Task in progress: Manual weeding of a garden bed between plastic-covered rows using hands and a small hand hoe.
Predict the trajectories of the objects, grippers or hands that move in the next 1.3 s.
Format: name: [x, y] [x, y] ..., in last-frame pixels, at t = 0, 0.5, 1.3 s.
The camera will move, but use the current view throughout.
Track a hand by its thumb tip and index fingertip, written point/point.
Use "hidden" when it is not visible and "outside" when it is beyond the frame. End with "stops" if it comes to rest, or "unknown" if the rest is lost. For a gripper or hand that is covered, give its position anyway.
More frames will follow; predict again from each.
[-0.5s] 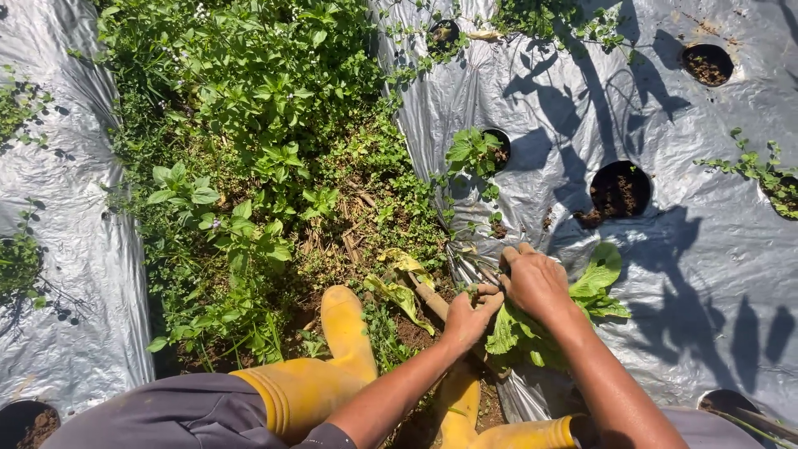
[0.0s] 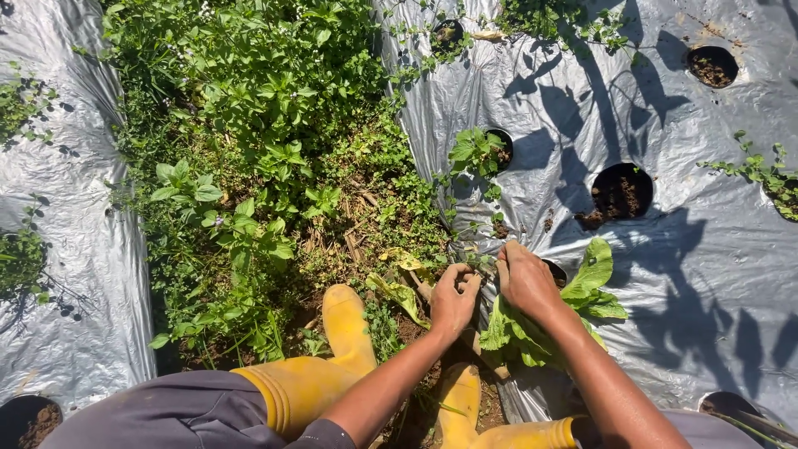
left hand: [477, 279]/[473, 273] [435, 268]/[438, 249] [471, 221]/[470, 205]
right hand: [498, 265]/[501, 267] [470, 273]/[466, 272] [501, 200]/[508, 201]

